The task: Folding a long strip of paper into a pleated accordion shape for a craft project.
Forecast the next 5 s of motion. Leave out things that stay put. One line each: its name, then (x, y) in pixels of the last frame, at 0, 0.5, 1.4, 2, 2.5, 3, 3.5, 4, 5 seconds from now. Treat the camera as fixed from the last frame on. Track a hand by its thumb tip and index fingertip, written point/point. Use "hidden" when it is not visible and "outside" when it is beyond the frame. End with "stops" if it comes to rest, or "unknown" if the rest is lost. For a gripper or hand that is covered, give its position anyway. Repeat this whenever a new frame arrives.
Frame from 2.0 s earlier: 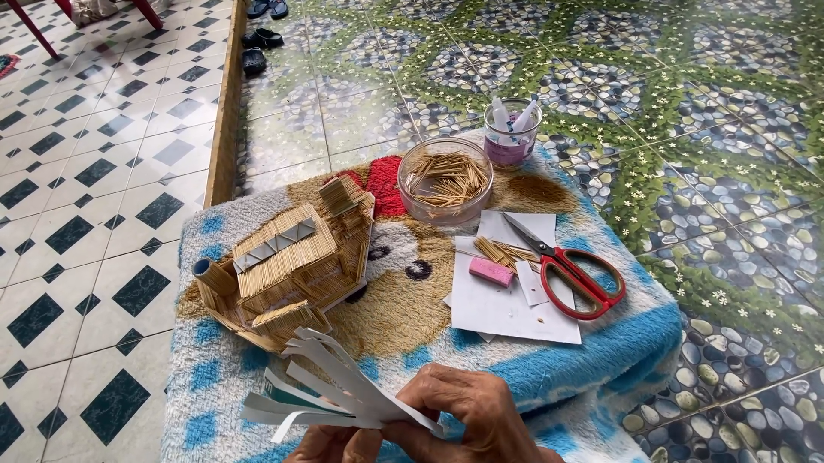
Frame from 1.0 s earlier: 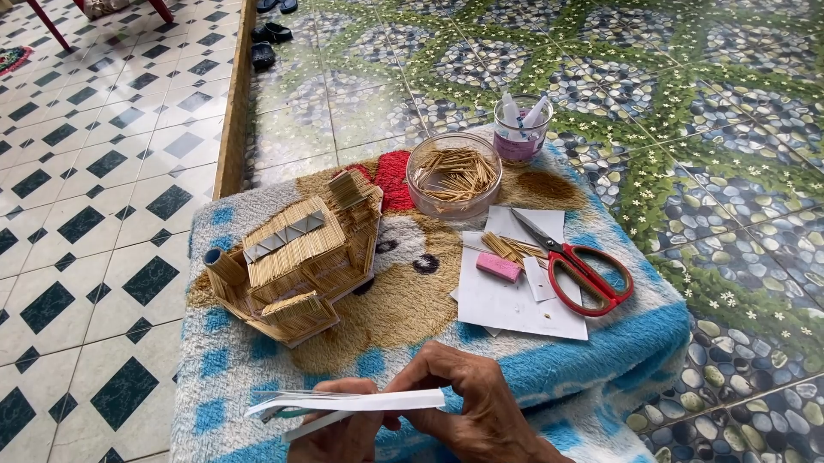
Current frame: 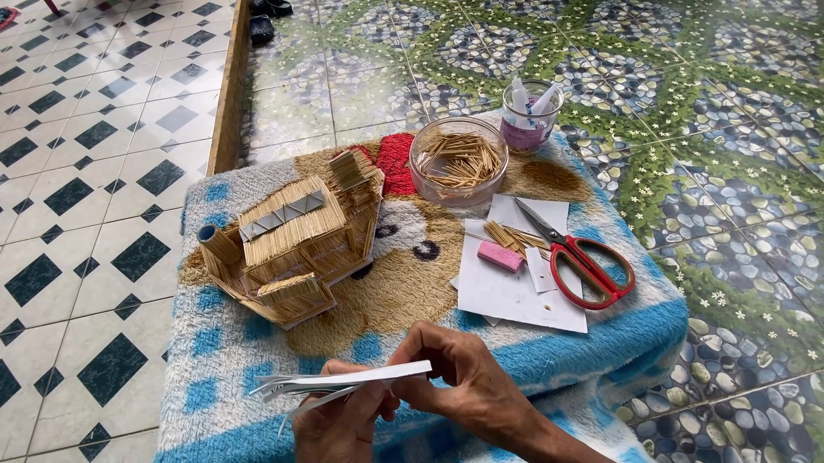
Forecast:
white fringed paper strip: (341, 382) (341, 381) (338, 381) (337, 373) (321, 375) (329, 381) (334, 381) (340, 374) (329, 385)
left hand: (376, 379)/(377, 384) (383, 386)/(381, 381) (381, 394)/(380, 382) (371, 389)/(370, 374) (360, 383)/(356, 382) (379, 389)/(374, 384) (377, 392)/(380, 384) (386, 390)/(394, 384) (376, 387)/(377, 393)
right hand: (385, 384)/(392, 382) (390, 380)/(392, 384) (393, 389)/(402, 396) (392, 388)/(400, 395) (387, 389)/(393, 390) (390, 392)/(404, 382) (397, 389)/(409, 382) (395, 387)/(411, 383) (392, 389)/(406, 389)

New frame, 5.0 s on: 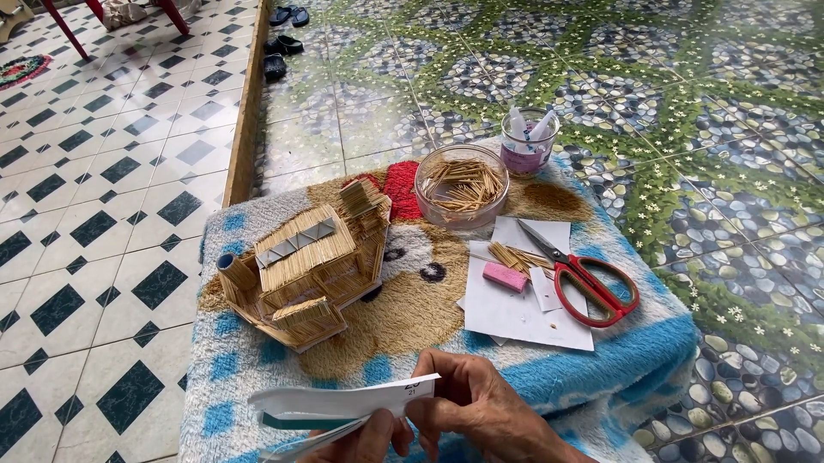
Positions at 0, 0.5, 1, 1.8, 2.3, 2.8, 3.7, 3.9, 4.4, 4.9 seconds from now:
white fringed paper strip: (342, 404) (338, 417) (346, 414) (349, 400) (358, 411) (363, 427) (355, 402) (385, 369) (390, 348) (386, 351)
left hand: (387, 405)/(389, 412) (381, 404)/(375, 397) (387, 409)/(389, 407) (381, 403)/(385, 398) unknown
right hand: (401, 405)/(415, 406) (403, 397)/(415, 400) (399, 400)/(402, 406) (398, 407)/(413, 407) (410, 401)/(421, 393) (413, 414)/(417, 405) (403, 396)/(422, 404) (424, 375)/(451, 383) (428, 356)/(434, 367) (422, 358)/(434, 370)

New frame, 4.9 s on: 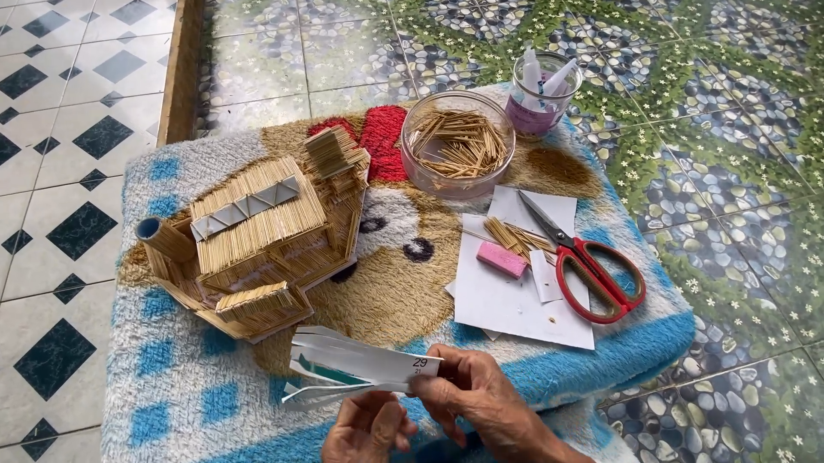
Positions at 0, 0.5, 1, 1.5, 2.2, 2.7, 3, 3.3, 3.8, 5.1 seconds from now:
white fringed paper strip: (363, 365) (362, 353) (375, 379) (377, 363) (378, 347) (375, 346) (397, 352) (398, 350) (379, 342) (337, 404)
left hand: (400, 401)/(396, 394) (389, 403)/(383, 408) (406, 395)/(408, 394) (407, 372)/(400, 376) (397, 359)/(398, 362) (390, 349)/(391, 361) (385, 352)/(389, 362) (381, 344)/(388, 355) (402, 352)/(403, 353) (385, 412)/(377, 385)
right hand: (409, 377)/(424, 391) (400, 412)/(410, 420) (428, 377)/(435, 384) (427, 374)/(428, 366) (418, 357)/(425, 363) (420, 355)/(425, 358) (418, 358)/(425, 357) (417, 359)/(426, 353) (424, 348)/(428, 355) (430, 427)/(446, 431)

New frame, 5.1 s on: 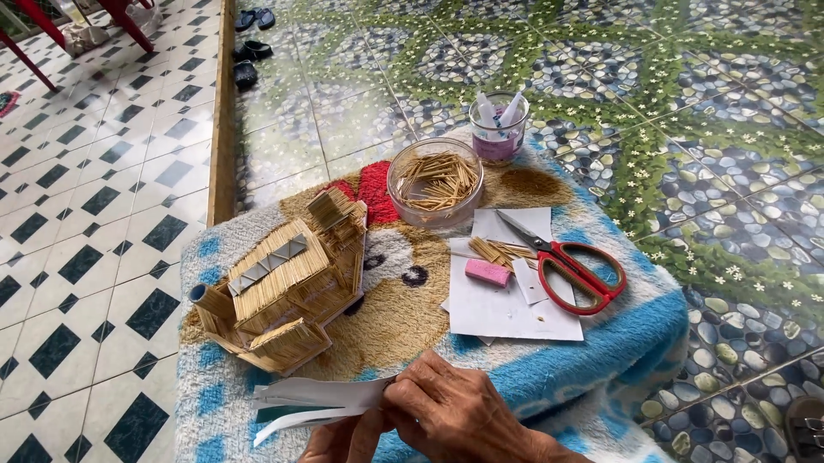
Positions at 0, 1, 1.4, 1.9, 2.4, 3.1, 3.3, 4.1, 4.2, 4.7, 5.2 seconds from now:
white fringed paper strip: (324, 399) (311, 403) (306, 411) (315, 398) (316, 398) (306, 402) (307, 402) (301, 418) (302, 420) (296, 420) (317, 411)
left hand: (375, 412)/(370, 392) (360, 415)/(369, 416) (362, 421)/(363, 407) (365, 420)/(364, 405) (372, 420)/(363, 407) (359, 419)/(359, 400) (354, 416)/(352, 402) (353, 413)/(356, 413) (355, 413)/(358, 409) (355, 414)/(361, 419) (366, 419)/(368, 416)
right hand: (382, 398)/(395, 399) (362, 419)/(377, 422) (366, 426)/(376, 423) (362, 427)/(375, 426) (364, 431)/(375, 424) (355, 435)/(365, 428) (356, 438)/(364, 421) (332, 440)/(313, 447) (319, 459)/(311, 445) (329, 439)/(319, 461) (351, 434)/(368, 434)

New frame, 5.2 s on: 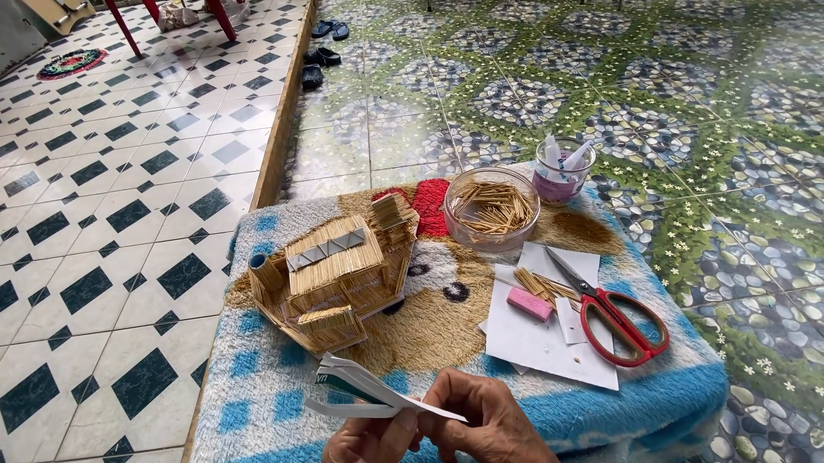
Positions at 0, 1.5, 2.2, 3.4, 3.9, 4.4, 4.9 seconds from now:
white fringed paper strip: (376, 392) (365, 388) (360, 399) (370, 404) (363, 395) (365, 405) (363, 404)
left hand: (413, 413)/(414, 411) (409, 417)/(397, 406) (397, 414)/(392, 410) (417, 433)/(417, 419) (416, 431)/(405, 417) (415, 420)/(420, 411) (409, 416)/(416, 409)
right hand: (416, 415)/(427, 422) (415, 428)/(419, 419) (413, 432)/(418, 429) (438, 433)/(440, 435) (432, 430)/(431, 430) (427, 427)/(433, 418) (413, 424)/(431, 423)

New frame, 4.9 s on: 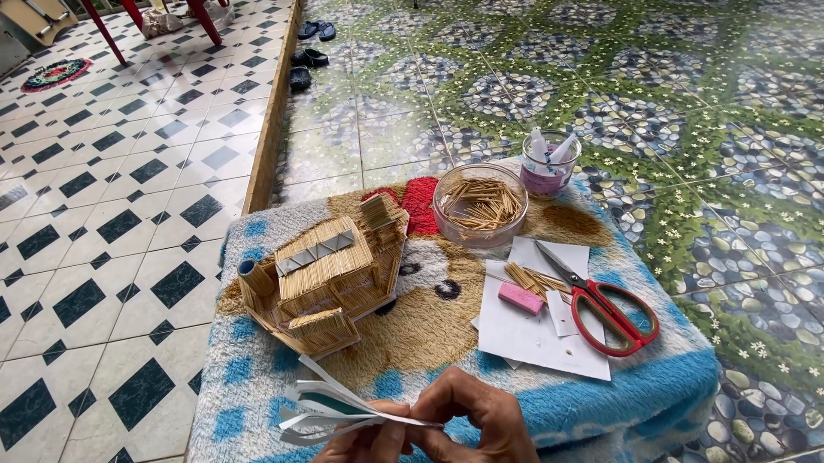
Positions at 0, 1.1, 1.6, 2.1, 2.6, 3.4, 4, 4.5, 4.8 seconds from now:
white fringed paper strip: (350, 409) (358, 404) (338, 393) (344, 408) (344, 404) (370, 399) (348, 372) (346, 372) (325, 401)
left hand: (399, 417)/(406, 410) (419, 422)/(413, 411) (403, 422)/(397, 410) (401, 430)/(406, 419) (409, 435)/(412, 427) (414, 436)/(421, 417) (399, 416)/(391, 412) (382, 410)/(384, 403) (379, 415)/(382, 402)
right hand: (398, 427)/(416, 425) (423, 419)/(427, 413) (408, 440)/(403, 428) (422, 449)/(418, 451) (425, 446)/(423, 452) (417, 447)/(415, 434) (408, 431)/(407, 433) (398, 431)/(403, 444) (385, 437)/(393, 432)

